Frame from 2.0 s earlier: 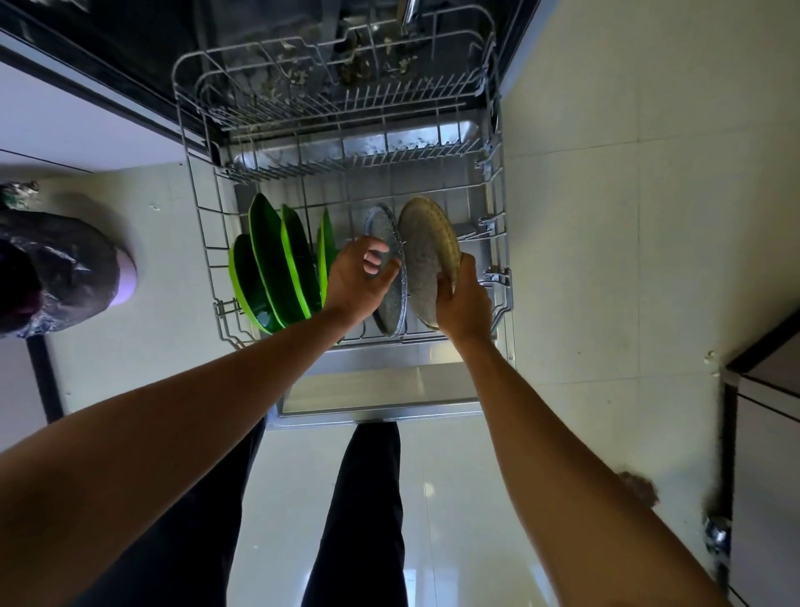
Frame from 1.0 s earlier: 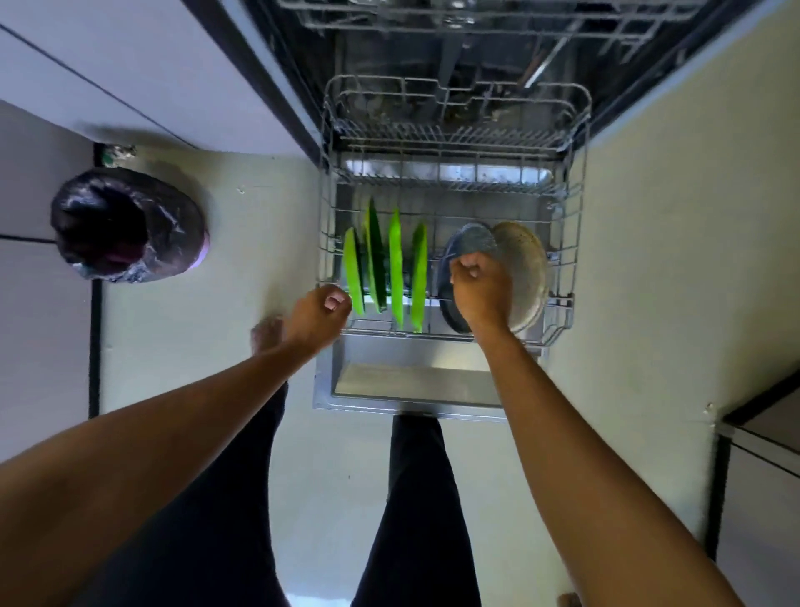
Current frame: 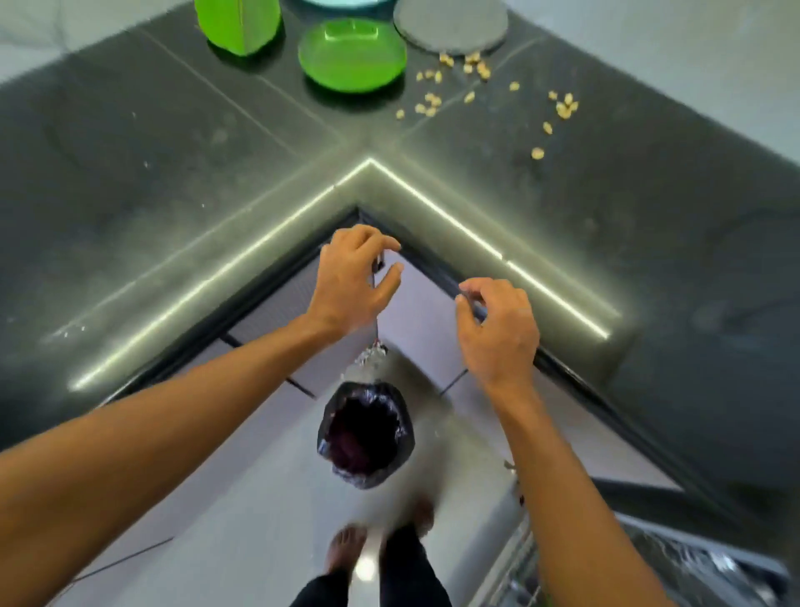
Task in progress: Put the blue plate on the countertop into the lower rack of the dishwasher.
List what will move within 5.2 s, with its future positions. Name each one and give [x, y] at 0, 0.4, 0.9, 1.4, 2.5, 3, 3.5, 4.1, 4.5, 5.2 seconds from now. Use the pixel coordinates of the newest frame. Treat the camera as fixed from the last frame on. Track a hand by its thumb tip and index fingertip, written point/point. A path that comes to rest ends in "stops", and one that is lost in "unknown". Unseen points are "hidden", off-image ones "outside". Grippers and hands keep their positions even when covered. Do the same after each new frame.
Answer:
round green plate: [352, 54] [352, 54] [352, 54] [352, 54] [497, 192] [570, 510] outside outside outside [632, 562]
left hand: [394, 266]/[392, 254] [403, 150]/[384, 141] [369, 118]/[351, 119] [368, 117]/[349, 111] [396, 207]/[395, 196] [422, 462]/[422, 464] outside outside [545, 580]/[544, 558] [540, 571]/[546, 562]
right hand: [465, 300]/[464, 288] [449, 180]/[453, 166] [382, 98]/[380, 76] [393, 78]/[389, 84] [540, 229]/[579, 206] [638, 583]/[670, 553] outside outside outside [641, 568]/[630, 563]

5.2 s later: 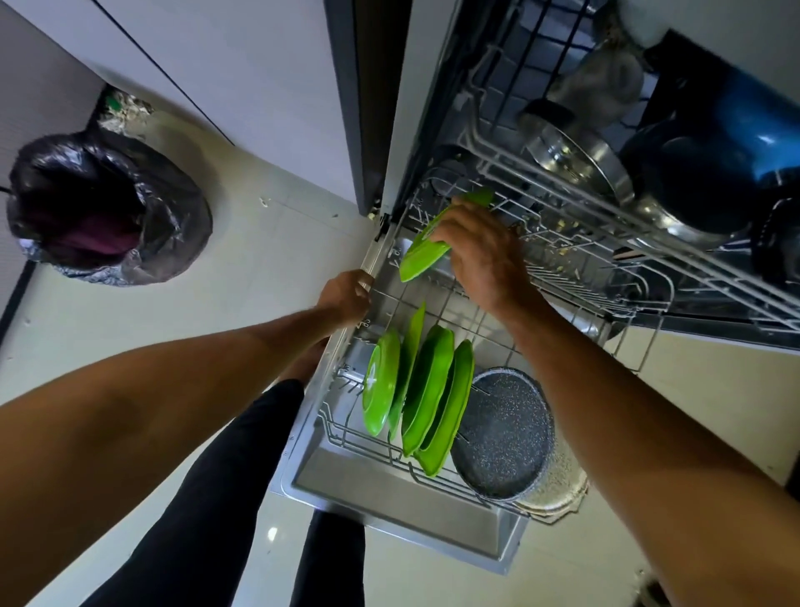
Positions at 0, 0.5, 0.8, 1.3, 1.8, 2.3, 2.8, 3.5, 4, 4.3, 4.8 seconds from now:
round green plate: [442, 234] [433, 235] [438, 238] [428, 235] [428, 237] [431, 244] stops
left hand: [361, 300]/[372, 288] [366, 302]/[373, 286] [366, 302]/[372, 286] [367, 298]/[372, 283] [366, 301]/[373, 284] [365, 300]/[375, 284] [361, 301]/[369, 291] [185, 333]/[209, 316] unknown
right hand: [456, 239]/[440, 236] [452, 239]/[430, 244] [457, 258]/[432, 257] [441, 250]/[422, 246] [444, 247]/[424, 244] [440, 265]/[412, 256] [448, 267]/[433, 251] [380, 335]/[371, 317] unknown

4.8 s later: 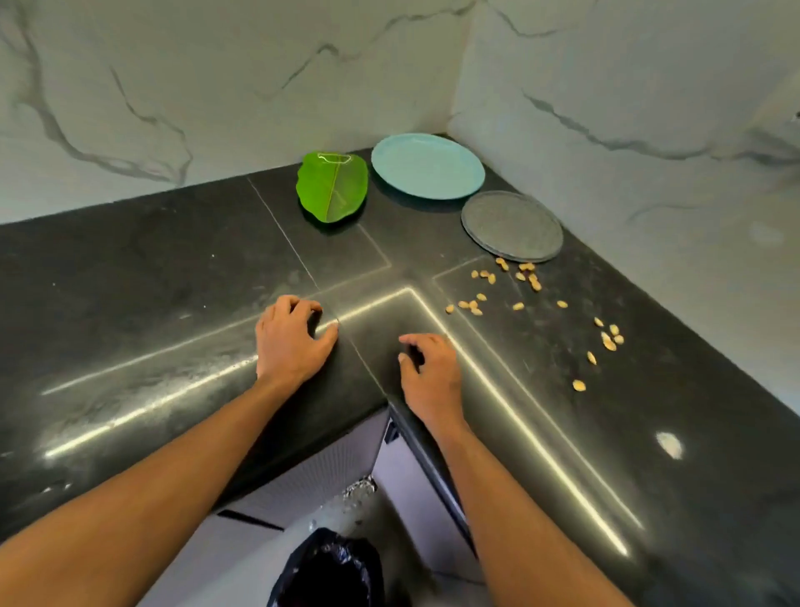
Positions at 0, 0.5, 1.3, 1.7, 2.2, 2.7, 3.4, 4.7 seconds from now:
green leaf-shaped plate: [332, 185] [332, 185] [330, 188] [361, 231] [389, 363] outside outside outside
left hand: [334, 325]/[319, 312] [328, 269]/[304, 261] [325, 263]/[301, 257] [322, 271]/[302, 258] [316, 282]/[302, 255] [370, 435]/[379, 411] outside outside
right hand: [404, 357]/[399, 341] [351, 243]/[359, 230] [365, 209]/[375, 181] [392, 261]/[415, 231] [415, 416]/[441, 383] outside outside outside

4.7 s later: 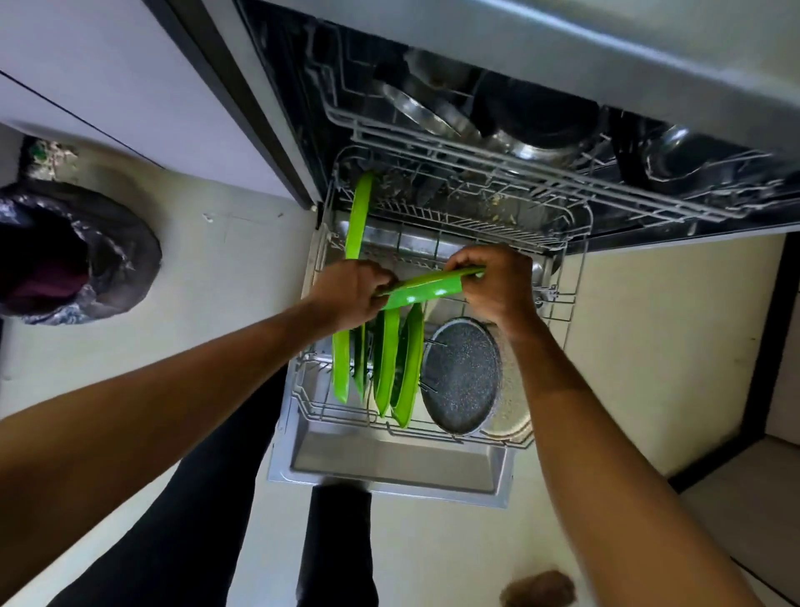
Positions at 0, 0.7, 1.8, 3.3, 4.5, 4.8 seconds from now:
green leaf-shaped plate: [425, 288] [398, 215] [395, 217] [389, 224] stops
left hand: [388, 292]/[398, 274] [378, 247]/[373, 236] [382, 269]/[379, 241] outside unknown
right hand: [462, 278]/[444, 265] [444, 275]/[456, 266] [426, 292]/[443, 260] [148, 252]/[127, 230] unknown

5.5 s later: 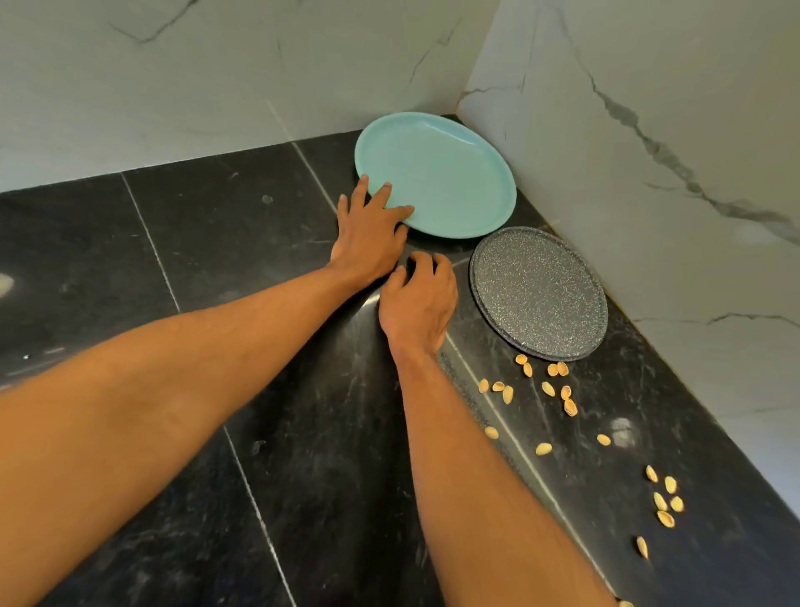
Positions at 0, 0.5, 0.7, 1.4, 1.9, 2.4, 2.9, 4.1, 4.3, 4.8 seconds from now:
light blue plate: [435, 174] [352, 190] [287, 221] outside hidden hidden outside outside outside outside
left hand: [400, 224]/[408, 208] [327, 250]/[333, 244] [254, 299]/[260, 286] outside outside outside outside outside outside outside
right hand: [405, 270]/[414, 258] [410, 281]/[408, 275] [388, 316]/[387, 327] outside unknown

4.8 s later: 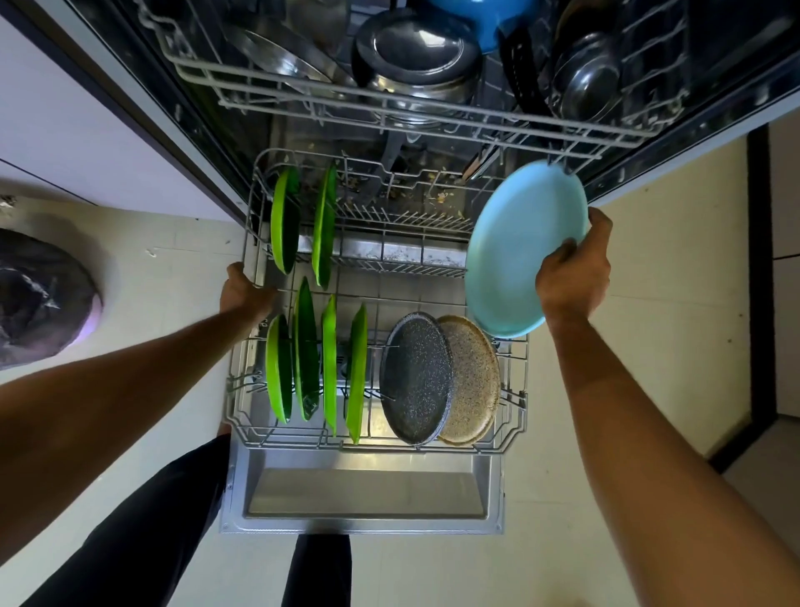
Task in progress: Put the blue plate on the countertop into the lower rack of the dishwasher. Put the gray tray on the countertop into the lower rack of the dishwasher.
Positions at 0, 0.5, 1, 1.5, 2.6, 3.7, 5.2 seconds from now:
light blue plate: [526, 248] [518, 235] [480, 234] [478, 234] [430, 276] hidden hidden
left hand: [272, 289]/[240, 266] [270, 287]/[242, 267] [270, 283]/[244, 268] [268, 281]/[247, 270] [24, 354]/[59, 346] unknown
right hand: [578, 243]/[594, 215] [555, 246]/[581, 214] [488, 276]/[507, 255] [475, 272]/[500, 258] [283, 365]/[293, 356] unknown

